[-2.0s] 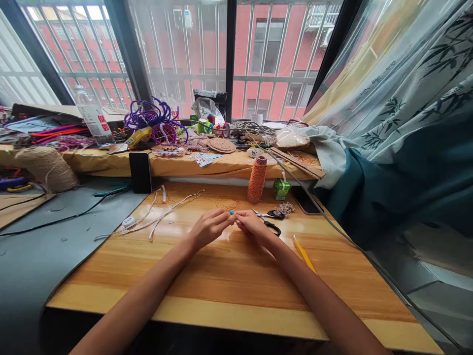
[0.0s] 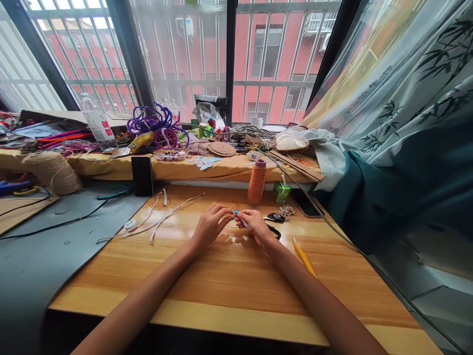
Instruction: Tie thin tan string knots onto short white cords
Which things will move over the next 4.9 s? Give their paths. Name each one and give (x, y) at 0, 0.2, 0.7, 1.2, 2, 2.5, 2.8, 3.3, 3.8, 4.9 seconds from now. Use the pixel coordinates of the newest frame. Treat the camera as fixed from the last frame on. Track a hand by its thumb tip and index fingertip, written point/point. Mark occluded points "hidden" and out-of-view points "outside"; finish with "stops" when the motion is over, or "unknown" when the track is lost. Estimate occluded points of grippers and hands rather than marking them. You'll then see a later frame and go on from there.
short white cord: (242, 222) (242, 221) (231, 213) (232, 212) (238, 219) (239, 220) (238, 221) (238, 222) (233, 214) (237, 225)
left hand: (232, 218)/(234, 214) (229, 212)/(230, 214) (225, 210)/(227, 209) (230, 214)/(228, 211) (230, 215)/(230, 211) (228, 217)/(232, 215) (227, 217)/(232, 214) (232, 217)/(232, 216) (232, 218)/(231, 216) (232, 223)/(234, 227)

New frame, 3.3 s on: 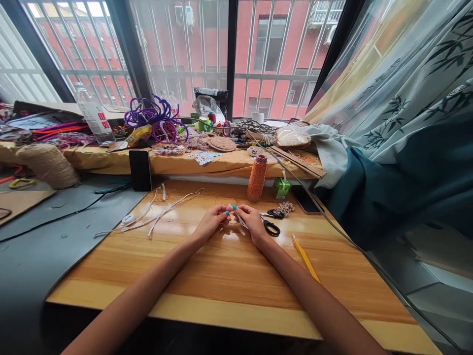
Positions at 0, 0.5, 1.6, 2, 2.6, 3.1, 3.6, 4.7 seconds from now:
short white cord: (238, 218) (232, 210) (236, 221) (237, 221) (238, 220) (237, 222) (231, 222) (230, 221)
left hand: (232, 213)/(231, 212) (232, 214)/(231, 211) (231, 219)/(233, 223) (230, 223)/(234, 226) (231, 226)/(236, 229) (226, 217)/(233, 218) (226, 212)/(231, 213) (228, 220)/(227, 222)
right hand: (234, 208)/(233, 212) (233, 211)/(228, 210) (241, 208)/(236, 209) (243, 208)/(241, 215) (242, 208)/(240, 215) (240, 205)/(237, 206) (234, 212)/(228, 208) (233, 219)/(231, 220)

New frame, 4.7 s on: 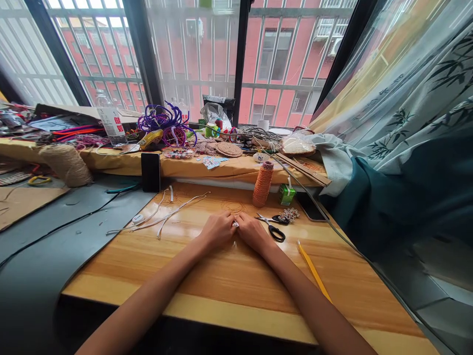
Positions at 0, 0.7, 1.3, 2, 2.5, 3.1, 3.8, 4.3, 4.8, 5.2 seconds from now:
short white cord: (236, 225) (238, 220) (241, 216) (229, 206) (231, 209) (228, 207) (231, 209) stops
black-handled scissors: (272, 224) (272, 224) (272, 224) (269, 224) (267, 227) (276, 217) (304, 204) (246, 235) (244, 234) (239, 241)
thin tan string: (234, 211) (231, 211) (229, 215) (235, 226) (237, 226) (239, 230) (239, 229) (234, 222) stops
left hand: (234, 224)/(233, 226) (233, 218)/(232, 225) (229, 203)/(233, 207) (233, 213)/(235, 216) (234, 215)/(235, 220) (234, 212)/(234, 217) (236, 216)/(236, 221) (237, 217)/(236, 220) (239, 219)/(238, 224) (235, 219)/(235, 223)
right hand: (239, 223)/(236, 224) (238, 222)/(236, 224) (246, 211)/(240, 208) (273, 227)/(266, 221) (274, 230)/(268, 224) (276, 216)/(274, 213) (301, 203)/(300, 198) (242, 230)/(237, 227) (239, 231)/(237, 228) (237, 234)/(233, 235)

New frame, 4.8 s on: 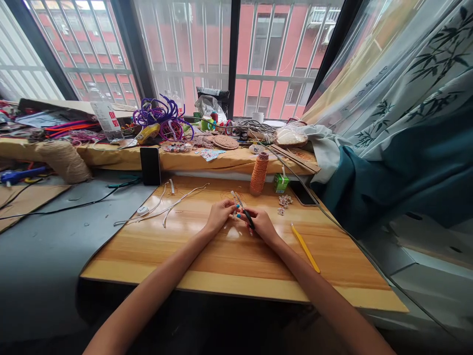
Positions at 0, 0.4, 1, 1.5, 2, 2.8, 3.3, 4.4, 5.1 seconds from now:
short white cord: (234, 199) (232, 199) (233, 200) (234, 196) (241, 203) (241, 205) (241, 213) (246, 205) (249, 205)
black-handled scissors: (245, 212) (244, 216) (243, 216) (260, 205) (266, 205) stops
left hand: (239, 206)/(238, 210) (235, 205)/(235, 209) (236, 206)/(237, 209) (238, 204)/(239, 204) (243, 211)/(245, 210) (242, 210)/(246, 211) (241, 211)/(249, 211) (233, 209)/(238, 206) (242, 203)/(243, 205)
right hand: (239, 215)/(237, 214) (238, 217)/(234, 220) (236, 218)/(235, 219) (254, 207)/(253, 203) (245, 215)/(239, 219) (242, 217)/(239, 221) (244, 217)/(242, 222) (258, 206)/(256, 208) (258, 204)/(256, 206)

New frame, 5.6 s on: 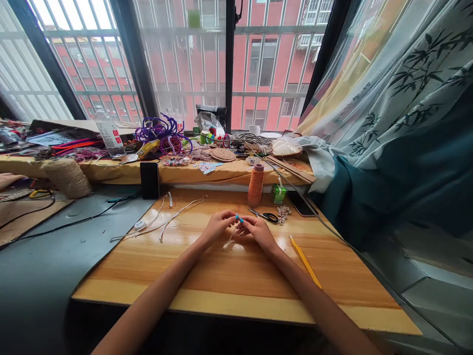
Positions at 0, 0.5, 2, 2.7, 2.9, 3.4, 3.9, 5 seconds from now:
short white cord: (235, 233) (234, 229) (233, 207) (234, 226) (228, 213) (231, 219) (237, 214) (229, 207)
long yellow craft tool: (305, 261) (305, 261) hidden (290, 234) (254, 217) (250, 244) (252, 247) (238, 218)
left hand: (238, 217)/(239, 220) (238, 219)/(238, 221) (222, 203)/(224, 211) (228, 215)/(228, 215) (225, 211)/(224, 212) (227, 211)/(225, 214) (237, 216)/(237, 220) (231, 211)/(228, 211)
right hand: (240, 220)/(235, 220) (240, 222)/(237, 225) (261, 227)/(265, 234) (286, 234)/(277, 221) (257, 203)/(251, 201) (233, 225)/(233, 228) (235, 222)/(239, 229) (243, 221)/(237, 216)

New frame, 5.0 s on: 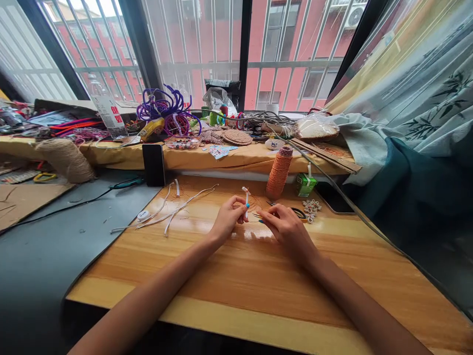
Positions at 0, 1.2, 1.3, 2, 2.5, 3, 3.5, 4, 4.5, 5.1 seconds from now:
short white cord: (247, 201) (247, 202) (248, 203) (248, 205) (253, 206) (256, 203) (260, 203) (267, 207) (270, 209) (255, 199)
long yellow craft tool: (259, 215) (258, 220) (257, 220) (257, 220) (261, 222) (261, 224) (263, 225) (265, 226) (272, 233) (265, 218)
left hand: (250, 206)/(246, 205) (250, 209)/(248, 211) (250, 209)/(248, 211) (251, 212)/(247, 212) (257, 216)/(253, 214) (259, 216)/(256, 214) (263, 224)/(264, 216) (259, 228)/(265, 229) (263, 227)/(267, 228) (261, 220)/(260, 211)
right hand: (266, 219)/(256, 212) (265, 223)/(257, 216) (265, 224)/(257, 217) (265, 224)/(256, 217) (266, 223)/(261, 222) (266, 223)/(265, 227) (268, 224)/(265, 230) (263, 224)/(266, 239) (263, 223)/(265, 236) (270, 219)/(264, 218)

